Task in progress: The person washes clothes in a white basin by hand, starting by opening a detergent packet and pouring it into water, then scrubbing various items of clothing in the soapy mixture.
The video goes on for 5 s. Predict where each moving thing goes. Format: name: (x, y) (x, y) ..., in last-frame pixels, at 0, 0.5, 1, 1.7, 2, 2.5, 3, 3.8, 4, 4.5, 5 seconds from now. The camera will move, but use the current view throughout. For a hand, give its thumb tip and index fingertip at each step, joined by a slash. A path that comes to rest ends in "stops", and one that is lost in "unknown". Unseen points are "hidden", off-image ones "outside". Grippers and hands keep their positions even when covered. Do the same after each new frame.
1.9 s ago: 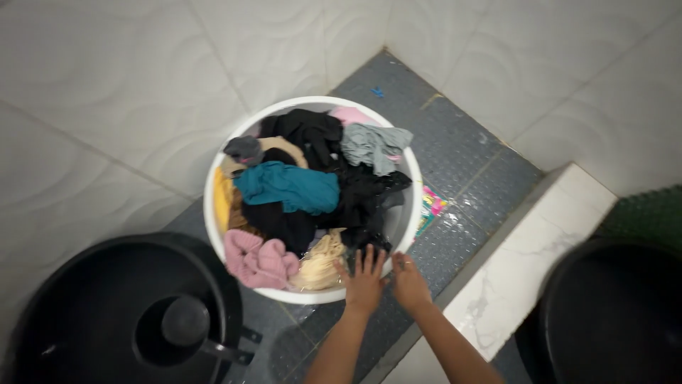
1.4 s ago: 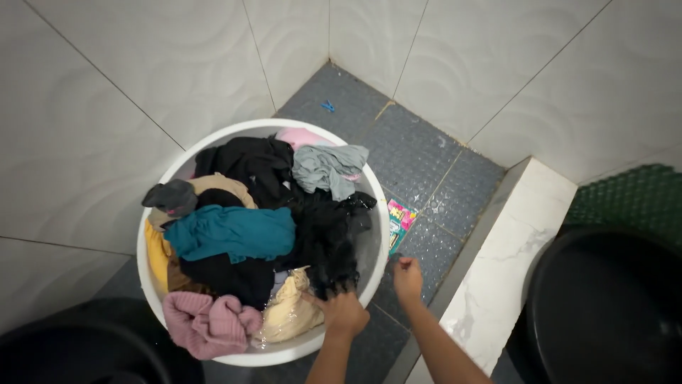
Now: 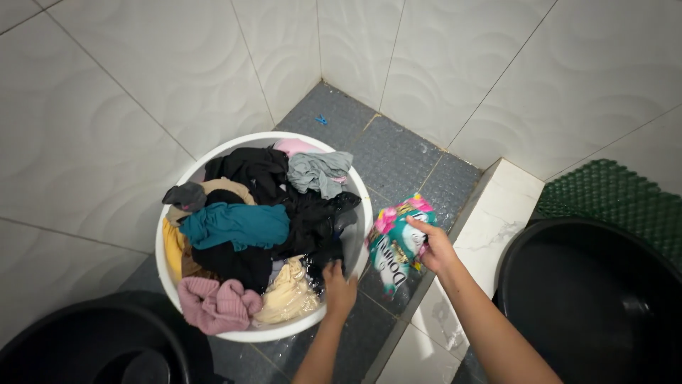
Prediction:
teal and pink Downy sachet pack: (400, 241) (402, 238) (390, 230) (389, 254) (383, 254) (384, 254) (391, 256) (386, 266) (383, 249) (402, 236) (403, 236)
left hand: (358, 269)/(338, 254) (363, 242)/(364, 232) (385, 219)/(381, 211) (379, 232)/(376, 225) (377, 238)/(370, 233) (381, 217)/(379, 227) (381, 231)/(379, 227) (384, 230)/(377, 229) (374, 222)/(377, 221) (405, 219)/(399, 216) (453, 214)/(455, 207)
right hand: (411, 219)/(404, 220) (428, 227)/(415, 224) (409, 237)/(413, 238) (379, 234)/(385, 226) (382, 233)/(386, 227) (396, 233)/(392, 224) (389, 233)/(394, 225) (390, 236)/(391, 230) (390, 239)/(390, 235) (395, 228)/(404, 216) (438, 227)/(437, 220)

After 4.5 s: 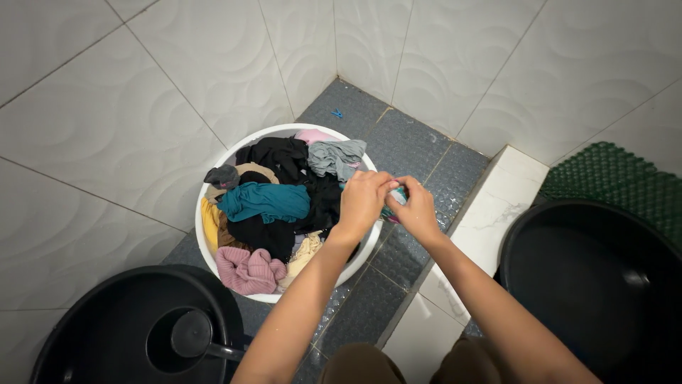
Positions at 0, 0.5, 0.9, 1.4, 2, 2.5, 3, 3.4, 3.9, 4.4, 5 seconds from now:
teal and pink Downy sachet pack: (394, 201) (395, 201) (486, 228) (590, 273) (631, 311) (608, 301) (577, 297) (572, 300) (565, 306) (566, 311) (594, 290)
left hand: (394, 183)/(390, 182) (435, 179)/(437, 173) (483, 171)/(485, 164) (462, 234)/(458, 228) (620, 314)/(620, 298) (620, 296)/(607, 290) (602, 294)/(593, 291) (601, 288)/(578, 285) (597, 296)/(577, 288) (592, 289)/(571, 290) (607, 264)/(593, 261)
right hand: (389, 196)/(397, 186) (426, 194)/(426, 189) (503, 213)/(504, 212) (612, 267)/(611, 266) (654, 295)/(640, 291) (633, 304)/(625, 300) (603, 294)/(591, 303) (609, 292)/(589, 295) (599, 297)/(592, 299) (601, 291)/(600, 296) (619, 302)/(620, 303)

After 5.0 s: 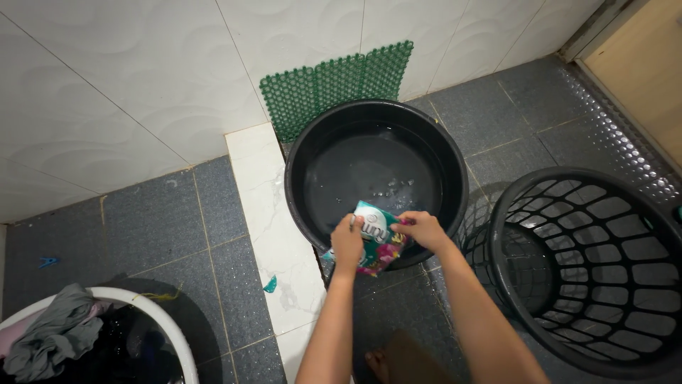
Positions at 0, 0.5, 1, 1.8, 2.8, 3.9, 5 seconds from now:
teal and pink Downy sachet pack: (375, 237) (377, 232) (387, 214) (386, 210) (382, 235) (347, 240) (343, 231)
left hand: (360, 215)/(356, 218) (351, 212)/(349, 210) (355, 202)/(354, 204) (360, 197)/(360, 213) (357, 227)/(354, 219) (323, 240)/(311, 224) (337, 207)/(337, 197)
right hand: (393, 228)/(396, 225) (407, 215)/(405, 214) (419, 193)/(413, 189) (415, 199)/(406, 207) (413, 203)/(399, 197) (371, 226)/(369, 207) (346, 211)/(349, 204)

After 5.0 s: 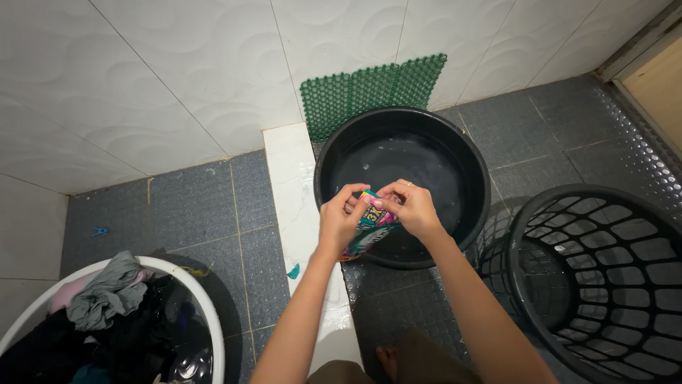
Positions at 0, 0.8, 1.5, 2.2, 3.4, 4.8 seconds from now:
teal and pink Downy sachet pack: (371, 222) (374, 216) (376, 215) (357, 196) (306, 193) (306, 193)
left hand: (367, 199)/(367, 190) (365, 193)/(366, 193) (373, 201)/(368, 195) (311, 168)/(312, 172) (314, 198)/(306, 195) (278, 304)/(277, 302)
right hand: (375, 204)/(378, 198) (379, 197)/(382, 192) (389, 185)/(387, 182) (393, 204)/(385, 194) (351, 222)/(349, 222) (281, 301)/(280, 295)

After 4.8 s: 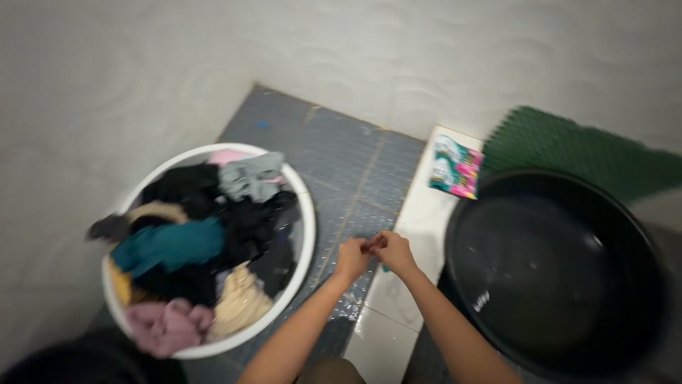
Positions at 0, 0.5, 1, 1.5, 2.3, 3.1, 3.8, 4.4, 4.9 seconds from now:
left hand: (369, 250)/(369, 247) (269, 296)/(265, 298) outside outside outside unknown
right hand: (373, 249)/(374, 243) (268, 294)/(267, 290) outside/(182, 383) outside outside outside outside outside outside

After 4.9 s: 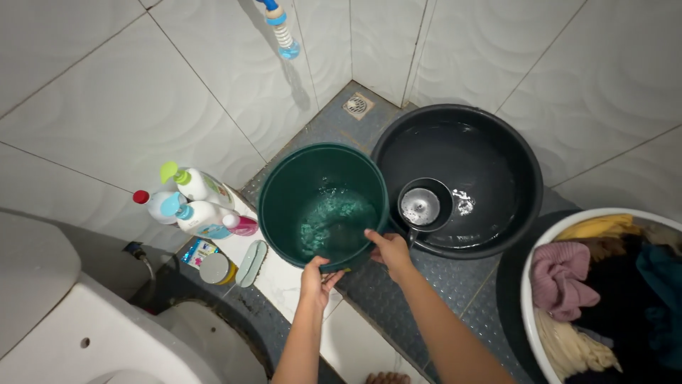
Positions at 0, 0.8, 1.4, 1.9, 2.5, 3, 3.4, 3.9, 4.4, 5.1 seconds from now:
green bucket with yellow label: (323, 207) (374, 289) outside outside outside outside outside outside outside outside
left hand: (325, 260)/(330, 259) (340, 364)/(344, 361) outside outside outside outside outside outside outside outside
right hand: (368, 231)/(373, 239) (423, 359)/(423, 347) outside outside outside outside outside outside outside outside

